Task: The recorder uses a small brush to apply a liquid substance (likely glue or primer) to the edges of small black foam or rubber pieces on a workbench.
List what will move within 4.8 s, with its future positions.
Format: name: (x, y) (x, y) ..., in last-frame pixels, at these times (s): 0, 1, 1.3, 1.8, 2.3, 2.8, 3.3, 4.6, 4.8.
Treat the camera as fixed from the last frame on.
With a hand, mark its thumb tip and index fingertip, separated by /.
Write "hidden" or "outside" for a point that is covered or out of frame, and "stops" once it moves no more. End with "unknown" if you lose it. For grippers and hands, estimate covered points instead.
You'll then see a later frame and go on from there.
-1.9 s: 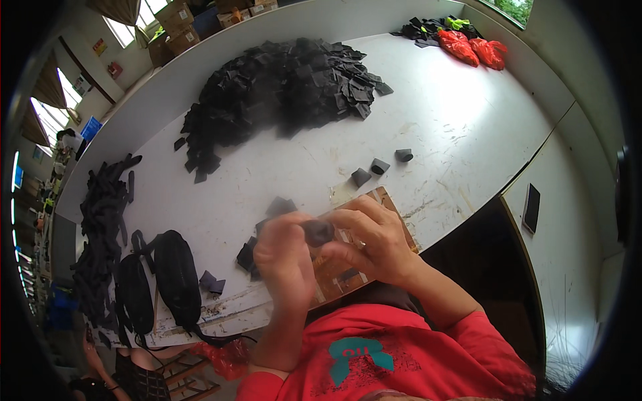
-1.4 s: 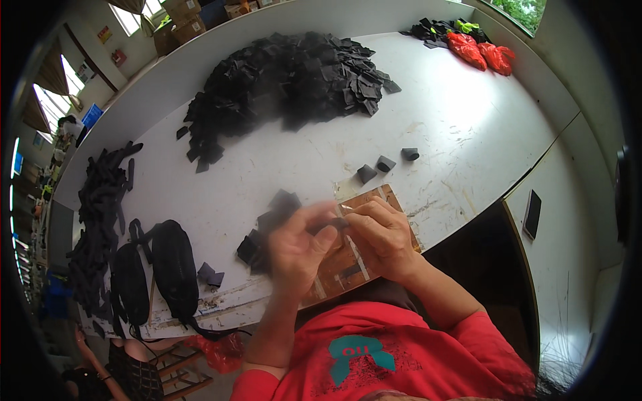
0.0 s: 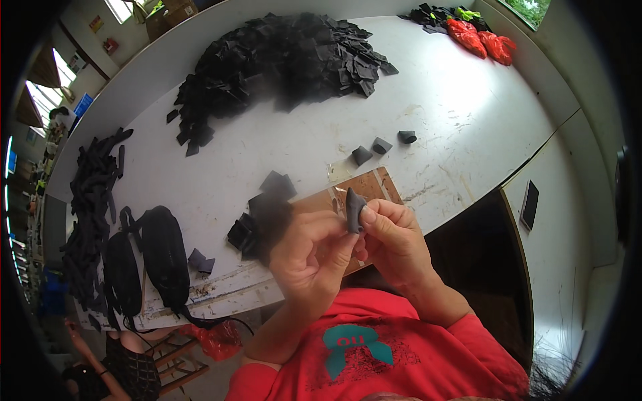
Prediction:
small black fabric piece: (354, 211) (400, 152) stops
small black fabric piece: hidden hidden hidden (298, 234) (326, 238) (314, 250) (302, 243) (323, 254) (325, 251)
left hand: (352, 237)/(343, 221) (282, 229)/(275, 223) (291, 224)/(281, 225) (301, 245)/(290, 236) (316, 251)/(313, 245) (302, 244)/(306, 250) (302, 258)/(299, 255) (317, 260)/(318, 262) (323, 260)/(322, 258)
right hand: (368, 208)/(359, 225) (411, 164)/(411, 161) (374, 221)/(373, 216) (339, 245)/(338, 239) (334, 246)/(332, 237) (317, 250)/(319, 251) (307, 244)/(302, 230) (335, 259)/(335, 255) (335, 261)/(335, 255)

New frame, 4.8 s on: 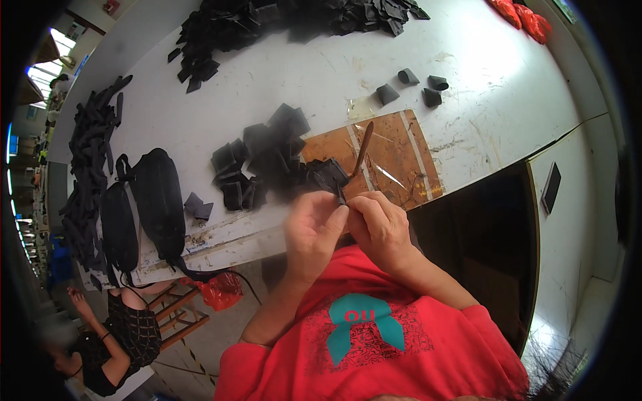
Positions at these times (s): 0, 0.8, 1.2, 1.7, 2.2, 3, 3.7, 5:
small black fabric piece: (341, 197) (355, 203) (352, 145) (327, 140) (342, 156) (354, 150) (355, 153) (412, 49)
left hand: (338, 209)/(336, 206) (341, 201)/(342, 189) (333, 134)/(335, 117) (302, 124)/(312, 119) (311, 146)/(309, 134) (351, 141)/(352, 127) (354, 143)/(363, 127) (340, 190)/(342, 177)
right hand: (351, 210)/(352, 204) (365, 197)/(366, 208) (364, 107)/(363, 140) (354, 158)/(370, 125) (369, 148)/(367, 131) (369, 153)/(368, 134) (363, 156)/(366, 138) (369, 199)/(361, 177)

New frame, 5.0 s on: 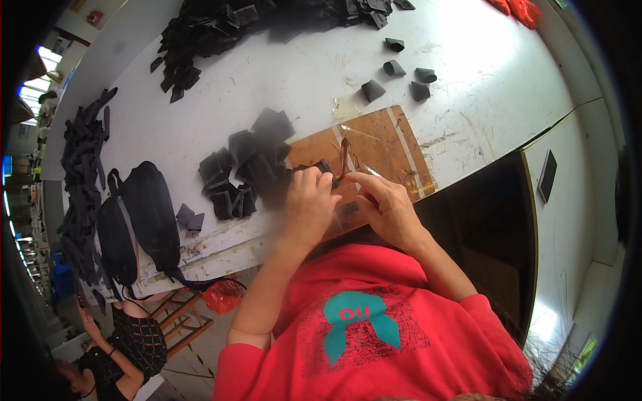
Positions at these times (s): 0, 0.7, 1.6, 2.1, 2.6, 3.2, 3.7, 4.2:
small black fabric piece: (323, 170) (348, 203) (350, 210) (341, 162) (315, 147) (331, 148) (329, 149) (361, 168)
left hand: (330, 192)/(331, 180) (337, 205)/(334, 201) (344, 213)/(338, 199) (315, 151)/(321, 129) (300, 146)/(309, 132) (321, 146)/(320, 139) (335, 158)/(331, 143) (353, 194)/(346, 181)
right hand: (360, 201)/(350, 180) (347, 214)/(359, 205) (366, 207)/(364, 208) (346, 126)/(350, 156) (334, 177)/(347, 127) (347, 161)/(351, 144) (353, 150)/(350, 140) (379, 177)/(368, 199)

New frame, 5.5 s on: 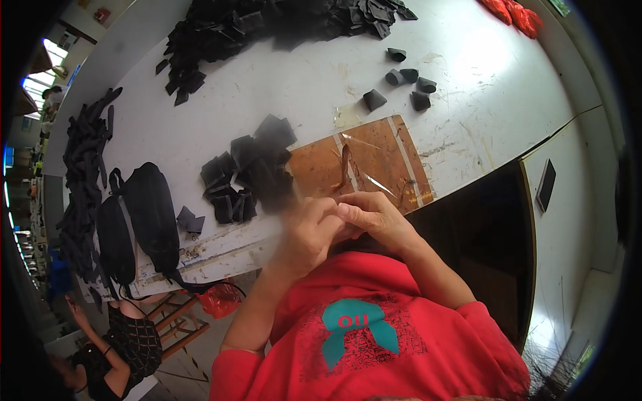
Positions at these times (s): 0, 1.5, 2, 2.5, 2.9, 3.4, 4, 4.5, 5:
small black fabric piece: hidden (345, 203) (347, 193) (348, 204) (340, 160) (336, 161) (329, 157) (396, 77) (406, 92)
left hand: (336, 221)/(337, 214) (338, 214)/(337, 213) (339, 208)/(323, 189) (329, 197)/(322, 185) (311, 154)/(321, 130) (329, 162)/(333, 136) (319, 161)/(310, 147) (286, 162)/(276, 155) (310, 200)/(310, 201)
right hand: (341, 208)/(338, 205) (353, 213)/(353, 208) (357, 194)/(355, 190) (356, 201)/(356, 216) (347, 127)/(353, 161) (338, 181)/(353, 139) (337, 166)/(350, 153) (405, 88)/(403, 103) (328, 214)/(330, 195)

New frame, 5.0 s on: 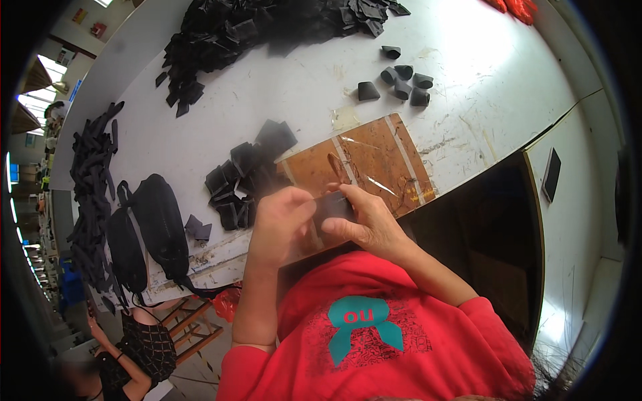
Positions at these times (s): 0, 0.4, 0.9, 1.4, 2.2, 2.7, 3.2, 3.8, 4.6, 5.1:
small black fabric piece: (332, 212) (336, 215) (336, 206) (337, 212) (336, 167) (313, 161) (328, 167) (332, 162) (371, 71) (371, 71)
left hand: (311, 204)/(311, 205) (309, 227)/(314, 218) (327, 223)/(327, 222) (321, 217)/(311, 205) (308, 162)/(302, 133) (274, 171)/(283, 159) (314, 165)/(313, 154) (319, 164)/(320, 152) (290, 142)/(286, 142) (301, 191)/(298, 192)
right hand: (328, 217)/(330, 198) (343, 197)/(337, 208) (344, 214)/(354, 200) (344, 209)/(351, 208) (336, 143)/(341, 165) (330, 182)/(337, 149) (340, 185)/(349, 160) (337, 172)/(336, 158) (372, 178)/(366, 178) (340, 215)/(339, 209)

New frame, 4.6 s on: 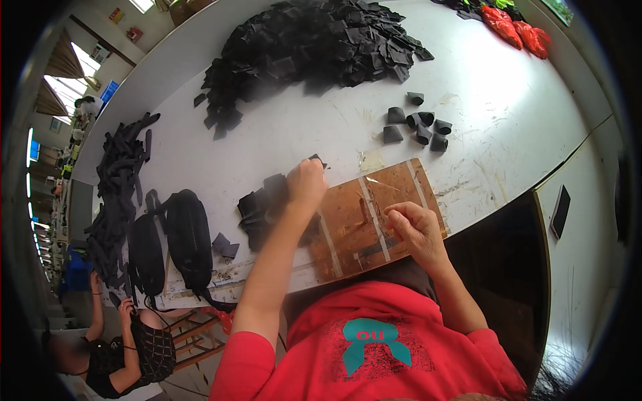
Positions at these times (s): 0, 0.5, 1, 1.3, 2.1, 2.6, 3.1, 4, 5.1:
small black fabric piece: hidden (332, 216) (338, 236) (335, 241) (324, 235) (348, 245) (357, 202) (352, 202) (419, 133)
left hand: (318, 175)/(314, 174) (326, 221)/(323, 221) (323, 234)/(324, 231) (320, 234)/(320, 232) (320, 233)/(319, 233) (342, 244)/(339, 235) (340, 185)/(343, 177) (326, 203)/(328, 188) (345, 191)/(338, 186)
right hand: (391, 213)/(386, 213) (359, 244)/(359, 239) (342, 227)/(335, 230) (337, 234)/(332, 234) (330, 240)/(330, 230) (357, 239)/(356, 246) (361, 173)/(362, 198) (366, 208)/(371, 198) (383, 222)/(383, 220)

